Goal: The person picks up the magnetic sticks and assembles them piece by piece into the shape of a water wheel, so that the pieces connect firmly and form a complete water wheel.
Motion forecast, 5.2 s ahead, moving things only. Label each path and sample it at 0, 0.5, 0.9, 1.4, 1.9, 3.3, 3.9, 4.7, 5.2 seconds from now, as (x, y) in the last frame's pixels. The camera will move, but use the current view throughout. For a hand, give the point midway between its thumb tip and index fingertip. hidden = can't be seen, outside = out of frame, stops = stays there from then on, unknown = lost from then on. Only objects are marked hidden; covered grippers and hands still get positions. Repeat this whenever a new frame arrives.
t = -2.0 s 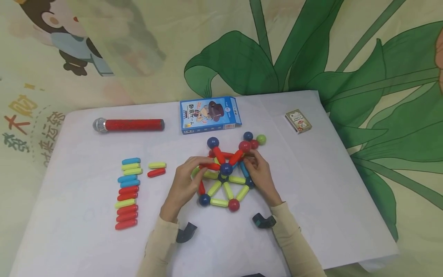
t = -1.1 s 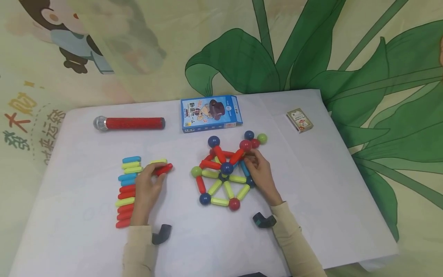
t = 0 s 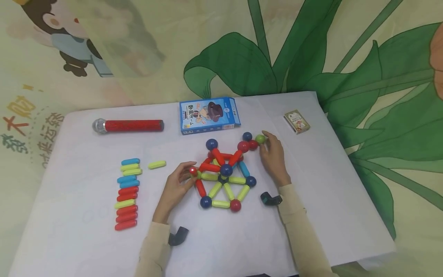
green magnetic ball: (260, 139) (258, 138) (242, 140) (182, 160) (195, 170) stops
yellow-green magnetic stick: (157, 165) (157, 165) (157, 165) (157, 165) (157, 165) (162, 167) (223, 172) (235, 165) (243, 172)
left hand: (195, 172) (188, 173) (189, 156) (180, 161) (192, 171) (165, 163) (226, 174) (224, 167) (169, 162)
right hand: (262, 138) (258, 135) (242, 138) (235, 149) (259, 149) (246, 168) (231, 169) (240, 163) (251, 168)

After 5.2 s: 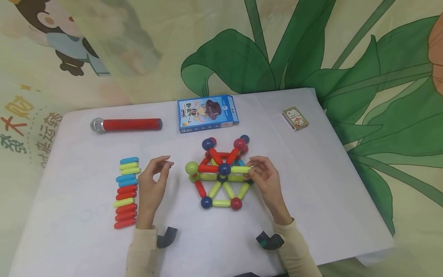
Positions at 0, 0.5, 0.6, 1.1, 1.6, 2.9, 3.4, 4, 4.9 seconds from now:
blue magnetic stick: (129, 160) (129, 160) (129, 160) (133, 156) (135, 155) (254, 160) (253, 174) stops
left hand: (167, 161) (119, 155) (120, 155) (128, 152) (129, 150) (229, 160) (217, 160) (212, 159) (206, 163)
right hand: (249, 166) (259, 162) (259, 162) (260, 162) (261, 162) (257, 160) (253, 172) (249, 139) (262, 158)

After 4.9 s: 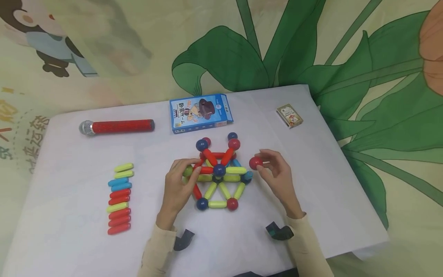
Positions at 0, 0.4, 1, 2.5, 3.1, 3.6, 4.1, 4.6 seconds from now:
green magnetic ball: (188, 171) (188, 171) (186, 171) (188, 180) stops
red magnetic ball: (255, 162) (252, 171) (253, 171) (249, 158) stops
yellow-green magnetic stick: (124, 167) (124, 167) (124, 167) (127, 162) (185, 165) (191, 164) stops
left hand: (200, 165) (201, 165) (174, 161) (126, 159) (181, 156) (187, 156) (180, 155) (125, 170)
right hand: (257, 159) (250, 168) (253, 170) (242, 168) stops

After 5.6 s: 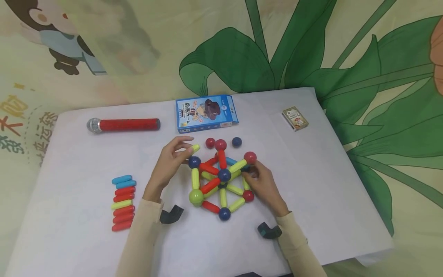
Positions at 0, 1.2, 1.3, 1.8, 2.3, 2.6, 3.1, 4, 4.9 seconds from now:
green magnetic ball: (197, 197) (215, 220) (214, 219) (214, 220) (214, 220) (214, 220) (214, 220) (233, 213) (248, 180)
yellow-green magnetic stick: (237, 166) (233, 168) (234, 168) (233, 169) (233, 169) (233, 169) (233, 169) (219, 162) (199, 171)
red magnetic ball: (250, 158) (240, 154) (240, 154) (239, 155) (239, 155) (239, 155) (239, 155) (215, 148) (182, 168)
yellow-green magnetic stick: (196, 179) (203, 204) (204, 203) (203, 204) (203, 204) (203, 204) (203, 204) (216, 208) (238, 194)
yellow-green magnetic stick: (192, 149) (201, 173) (201, 172) (201, 174) (201, 174) (201, 174) (201, 174) (195, 185) (209, 205)
blue magnetic stick: (122, 179) (122, 179) (122, 179) (122, 179) (123, 179) (126, 169) (223, 152) (204, 159) (187, 184)
left hand: (193, 144) (198, 161) (199, 160) (126, 165) (122, 173) (128, 164) (221, 150) (197, 155) (184, 175)
right hand: (243, 169) (235, 166) (235, 166) (245, 175) (247, 182) (247, 181) (247, 181) (237, 163) (238, 160)

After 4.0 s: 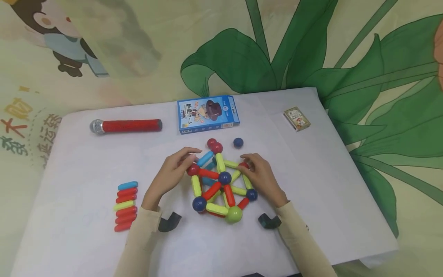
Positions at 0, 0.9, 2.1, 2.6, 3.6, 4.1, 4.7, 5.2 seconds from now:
green magnetic ball: (235, 214) (249, 181) (250, 170) stops
yellow-green magnetic stick: (221, 162) (200, 172) (200, 178) stops
red magnetic ball: (217, 148) (184, 169) (184, 181) stops
yellow-green magnetic stick: (217, 209) (239, 194) (245, 186) stops
yellow-green magnetic stick: (197, 185) (210, 205) (222, 206) stops
blue magnetic stick: (205, 159) (189, 185) (193, 194) stops
left hand: (198, 155) (186, 176) (186, 188) (187, 187) (177, 190) (168, 185) (193, 181) (190, 180)
right hand: (238, 164) (239, 161) (244, 177) (244, 179) (243, 180) (239, 177) (238, 174) (237, 173)

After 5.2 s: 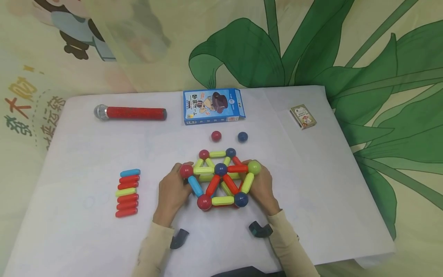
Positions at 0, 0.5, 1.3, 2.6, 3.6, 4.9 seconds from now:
magnetic water wheel structure: (220, 178) (220, 178) (220, 178) (218, 175) (217, 175) (218, 196)
red magnetic stick: hidden hidden hidden hidden (251, 172) (253, 195)
green magnetic ball: (254, 167) (254, 167) (254, 167) (253, 167) (255, 183) (256, 213)
yellow-green magnetic stick: (204, 170) (204, 170) (204, 170) (201, 171) (200, 186) (201, 219)
blue magnetic stick: hidden hidden hidden hidden (183, 175) (183, 201)
red magnetic ball: (186, 171) (186, 171) (186, 171) (184, 171) (180, 187) (182, 222)
yellow-green magnetic stick: (223, 200) (223, 200) (223, 200) (221, 201) (219, 208) hidden
blue magnetic stick: (195, 186) (195, 186) (195, 186) (193, 187) (191, 200) hidden
left hand: (193, 172) (189, 173) (192, 174) (191, 170) (191, 157) (192, 186)
right hand: (240, 168) (241, 168) (240, 168) (239, 164) (239, 154) (235, 178)

